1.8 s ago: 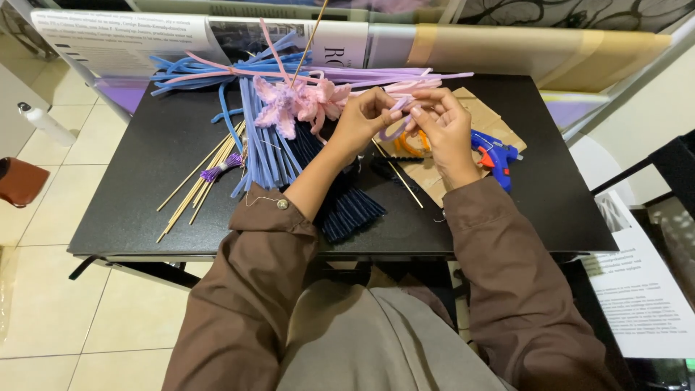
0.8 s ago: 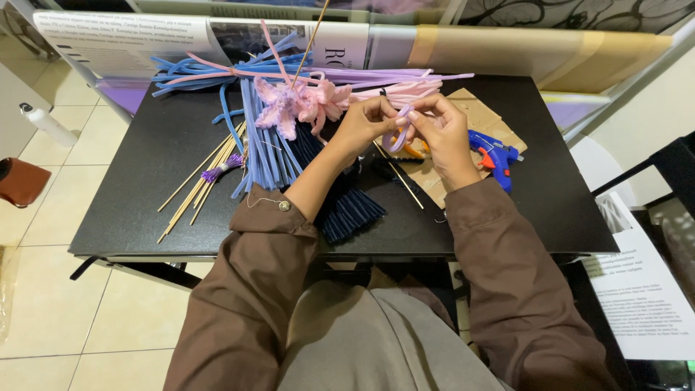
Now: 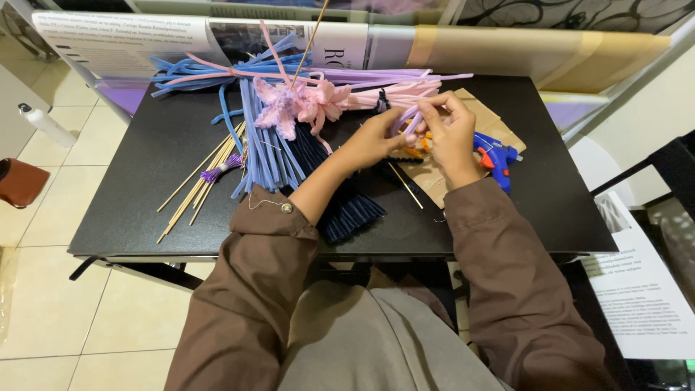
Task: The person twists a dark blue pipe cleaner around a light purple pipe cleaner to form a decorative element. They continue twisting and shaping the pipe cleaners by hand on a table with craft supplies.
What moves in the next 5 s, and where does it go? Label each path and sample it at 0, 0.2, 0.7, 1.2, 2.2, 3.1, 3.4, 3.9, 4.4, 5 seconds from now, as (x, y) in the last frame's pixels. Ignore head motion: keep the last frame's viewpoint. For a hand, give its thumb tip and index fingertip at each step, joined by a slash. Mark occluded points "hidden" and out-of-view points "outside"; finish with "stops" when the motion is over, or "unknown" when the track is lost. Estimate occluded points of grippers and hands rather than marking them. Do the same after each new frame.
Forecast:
light purple pipe cleaner: (407, 119) (407, 115) (410, 111) (410, 114) (411, 111) (411, 109) (414, 109) (412, 111) (412, 103) (399, 99)
left hand: (413, 139)/(416, 116) (411, 134)/(413, 106) (406, 129)/(404, 128) (407, 135)/(401, 137) (402, 124)/(415, 112) (406, 124)/(408, 90) (405, 125)/(413, 101) (402, 127)/(410, 112) (405, 112)/(409, 89) (376, 89)/(381, 82)
right hand: (422, 100)/(421, 100) (430, 95)/(429, 97) (429, 98)/(428, 99) (426, 99)/(425, 101) (436, 95)/(436, 101) (436, 97)/(436, 101) (434, 97)/(434, 103) (432, 99)/(432, 105) (441, 93)/(440, 99) (423, 100)/(424, 102)

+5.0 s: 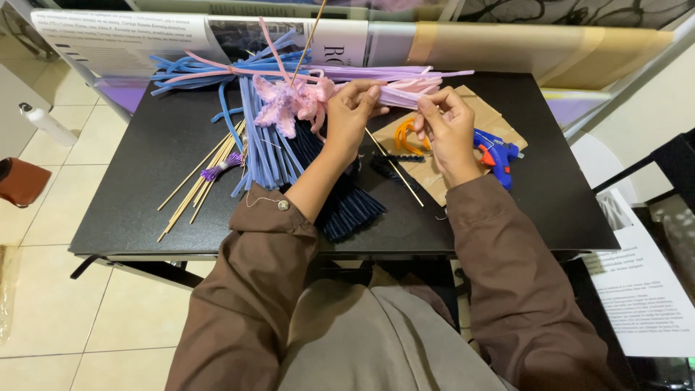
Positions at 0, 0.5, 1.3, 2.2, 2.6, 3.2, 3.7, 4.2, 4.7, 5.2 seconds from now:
light purple pipe cleaner: (399, 98) (402, 96) (396, 98) (393, 102) (391, 99) (387, 103) (401, 92) (395, 95) (383, 113) (385, 111)
left hand: (375, 88)/(381, 81) (388, 93)/(394, 77) (384, 90)/(388, 74) (383, 90)/(386, 82) (396, 92)/(398, 74) (393, 96)/(398, 84) (405, 112)/(399, 92) (402, 110)/(400, 104) (374, 83)/(388, 85) (376, 85)/(395, 86)
right hand: (423, 99)/(424, 101) (424, 96)/(430, 106) (412, 106)/(408, 91) (399, 115)/(396, 123) (401, 115)/(396, 121) (398, 120)/(391, 125) (402, 117)/(398, 126) (401, 117)/(398, 129) (393, 130)/(387, 135) (394, 126)/(388, 135)

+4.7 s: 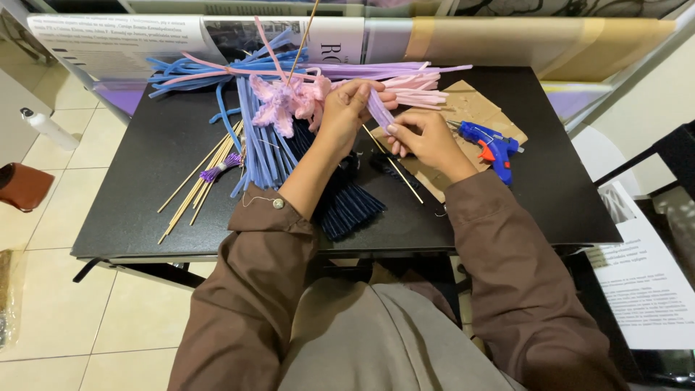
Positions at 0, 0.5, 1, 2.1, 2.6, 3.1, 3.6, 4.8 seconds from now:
light purple pipe cleaner: (380, 111) (382, 108) (387, 95) (387, 104) (387, 97) (396, 100) (400, 107) (406, 108)
left hand: (370, 81)/(385, 82) (372, 83)/(391, 84) (395, 103)/(400, 95) (390, 87)/(397, 81) (391, 95)/(404, 90) (389, 95)/(391, 115) (400, 108)/(396, 130) (402, 119)/(397, 123)
right hand: (390, 127)/(385, 133) (391, 124)/(385, 132) (393, 119)/(389, 127) (387, 125)/(390, 143) (386, 123)/(389, 137) (411, 99)/(402, 87) (407, 102)/(403, 98) (408, 104)/(408, 98)

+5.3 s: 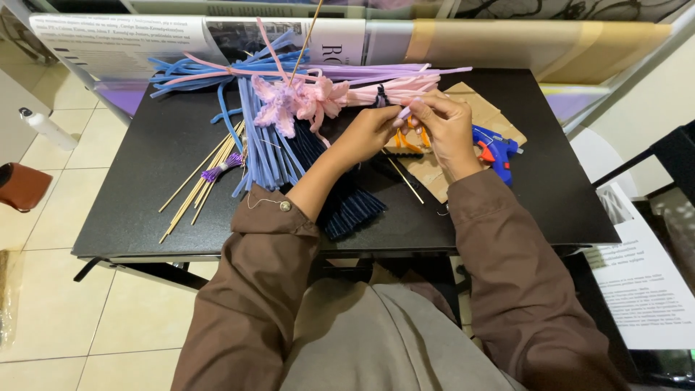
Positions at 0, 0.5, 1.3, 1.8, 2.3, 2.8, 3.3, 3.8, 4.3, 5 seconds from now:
light purple pipe cleaner: (403, 114) (404, 114) (369, 77) (366, 85) (370, 89) (372, 88) (375, 87) (371, 87) (375, 92) (387, 91)
dark blue pipe cleaner: (393, 157) (393, 157) (386, 165) (413, 116) (422, 102) (421, 96) (418, 96) (413, 100) (417, 108) (422, 119)
left hand: (408, 120)/(399, 130) (407, 119)/(402, 132) (382, 88)/(375, 87) (368, 83)/(375, 87) (374, 96)/(372, 83) (376, 97)/(371, 81) (378, 97)/(370, 81) (376, 95)/(368, 84) (381, 101)/(374, 89) (397, 116)/(388, 89)
right hand: (410, 102)/(406, 98) (412, 101)/(408, 96) (383, 170)/(391, 166) (411, 113)/(420, 106) (428, 93)/(426, 89) (432, 97)/(428, 90) (430, 98)/(424, 93) (421, 102)/(413, 100) (405, 105)/(404, 99) (401, 111)/(397, 108)

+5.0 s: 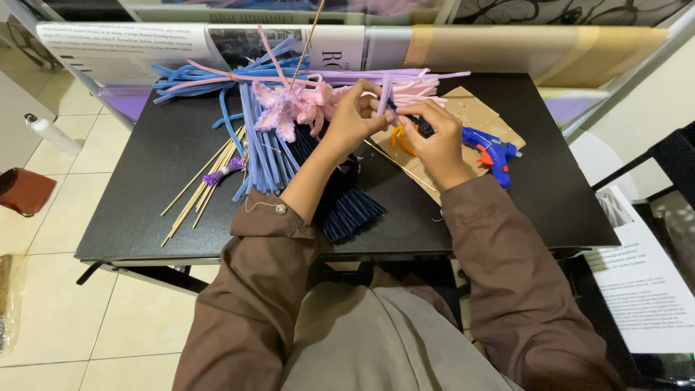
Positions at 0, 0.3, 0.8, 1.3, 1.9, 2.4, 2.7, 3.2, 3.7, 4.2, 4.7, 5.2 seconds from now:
light purple pipe cleaner: (386, 96) (397, 103) (400, 101) (404, 96) (391, 92) (392, 90) (397, 91) (400, 97) (406, 107) (404, 110) (404, 121) (393, 119)
dark blue pipe cleaner: (419, 123) (423, 116) (418, 115) (397, 111) (402, 112) (399, 118) (408, 115) (412, 112) (411, 102) (423, 98) (446, 94) (440, 96)
left hand: (396, 120)/(387, 93) (404, 136)/(397, 93) (393, 104)/(395, 99) (397, 109)/(395, 99) (379, 94)/(386, 81) (376, 90)/(385, 90) (393, 107)/(390, 110) (395, 112)/(392, 117) (398, 120)/(396, 122) (393, 122)/(394, 131) (394, 134)/(396, 145) (410, 131)/(409, 107)
right hand: (399, 115)/(396, 113) (404, 109)/(405, 102) (407, 110)/(415, 109) (405, 112)/(422, 87) (408, 113)/(401, 104) (395, 129)/(398, 114) (396, 124)/(399, 117) (399, 118)/(402, 116) (406, 111)/(415, 95) (415, 109)/(423, 101) (429, 98)/(423, 100) (414, 103)/(413, 106)

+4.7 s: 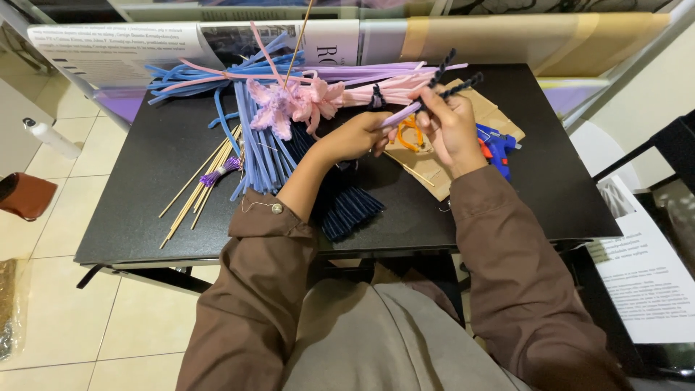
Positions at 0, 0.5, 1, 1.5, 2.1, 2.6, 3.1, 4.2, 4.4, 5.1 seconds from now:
light purple pipe cleaner: (401, 115) (390, 114) (401, 110) (391, 109) (381, 112) (382, 112) (379, 109) (378, 98) (382, 101) (390, 113)
dark blue pipe cleaner: (443, 87) (437, 89) (437, 90) (427, 93) (423, 95) (423, 96) (417, 96) (405, 75) (410, 77) (428, 88)
left hand: (391, 129)/(393, 140) (407, 125)/(405, 100) (392, 117)/(394, 115) (396, 110)/(396, 106) (397, 110)/(390, 112) (396, 111)/(390, 111) (390, 109)/(385, 108) (384, 95)/(380, 101) (388, 98)/(381, 104) (396, 113)/(394, 113)
right hand: (425, 91)/(420, 94) (410, 97)/(410, 100) (417, 89)/(416, 96) (404, 104)/(406, 97) (430, 81)/(424, 88) (445, 76)/(428, 86) (448, 76)/(444, 76) (408, 100)/(405, 93) (399, 106)/(400, 94) (401, 104)/(406, 96)

